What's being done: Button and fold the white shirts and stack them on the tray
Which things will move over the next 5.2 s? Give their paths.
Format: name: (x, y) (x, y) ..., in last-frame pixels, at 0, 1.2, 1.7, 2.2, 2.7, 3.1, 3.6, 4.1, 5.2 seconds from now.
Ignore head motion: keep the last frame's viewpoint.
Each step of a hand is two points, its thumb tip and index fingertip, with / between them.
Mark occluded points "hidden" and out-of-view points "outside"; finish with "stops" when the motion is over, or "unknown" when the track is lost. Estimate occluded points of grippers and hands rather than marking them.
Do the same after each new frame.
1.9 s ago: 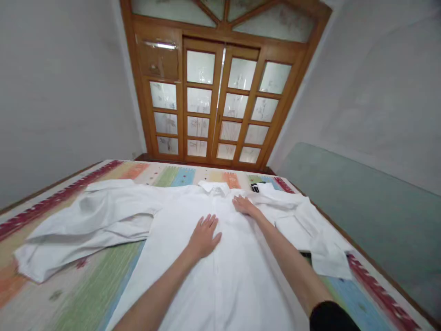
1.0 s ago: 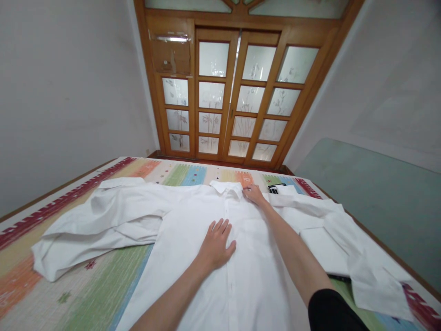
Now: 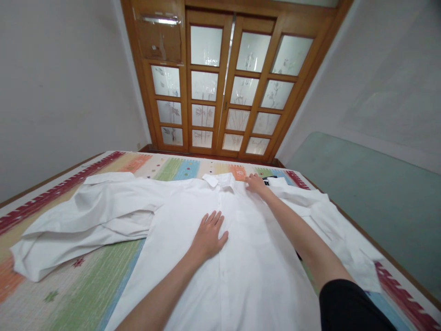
white button-up shirt: (220, 246) (219, 251) (219, 251) (219, 245) (219, 238) stops
left hand: (227, 232)/(226, 218) (227, 233)/(226, 218) (226, 233)/(225, 219) (205, 189)/(205, 184) (201, 184)/(204, 182) (204, 180)/(206, 177) (201, 178)/(205, 176) (214, 189)/(215, 190) (218, 185)/(218, 183)
right hand: (248, 187)/(245, 182) (245, 180)/(244, 181) (221, 191)/(216, 188) (221, 191)/(219, 193) (221, 191)/(219, 193) (221, 191)/(219, 193) (221, 191)/(218, 191) (224, 191)/(218, 187) (221, 185)/(219, 186)

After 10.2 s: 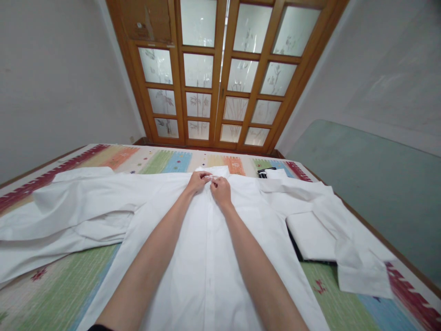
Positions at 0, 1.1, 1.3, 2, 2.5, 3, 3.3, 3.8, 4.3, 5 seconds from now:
white button-up shirt: (209, 242) (209, 241) (209, 241) (210, 241) (211, 241) (210, 240) (210, 243) (210, 253) (210, 254) (209, 243)
left hand: (211, 179)/(212, 177) (210, 179)/(213, 179) (210, 179)/(213, 179) (212, 181)/(213, 176) (212, 181)/(210, 173) (208, 179)/(207, 173) (201, 181)/(203, 178) (203, 201)/(203, 190) (191, 177)/(191, 171) (196, 173)/(196, 174)
right hand: (213, 182)/(209, 182) (214, 183)/(212, 182) (213, 181)/(212, 185) (215, 179)/(213, 180) (218, 179)/(217, 181) (215, 183)/(213, 177) (215, 183)/(213, 183) (218, 185)/(213, 184) (210, 197)/(207, 196) (209, 197)/(208, 195)

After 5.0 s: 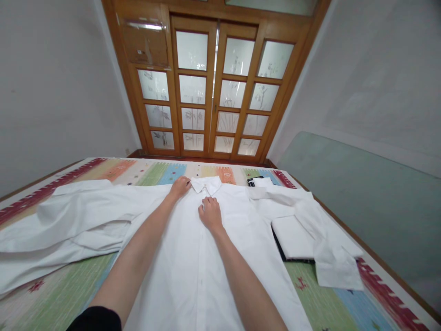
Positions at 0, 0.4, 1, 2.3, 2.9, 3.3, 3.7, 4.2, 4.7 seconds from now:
white button-up shirt: (202, 250) (202, 253) (202, 250) (202, 255) (202, 254) (202, 254) (202, 254) (202, 254) (203, 262)
left hand: (190, 183)/(191, 184) (189, 188)/(190, 191) (195, 185)/(193, 184) (186, 195)/(191, 190) (188, 192)/(190, 188) (188, 192)/(190, 184) (187, 191)/(181, 185) (174, 194)/(177, 188) (197, 212)/(201, 213)
right hand: (202, 206)/(201, 204) (203, 206)/(201, 204) (201, 206)/(200, 204) (212, 203)/(207, 207) (211, 203)/(207, 208) (210, 204)/(207, 208) (210, 204)/(206, 208) (203, 208)/(204, 210) (208, 204)/(204, 209)

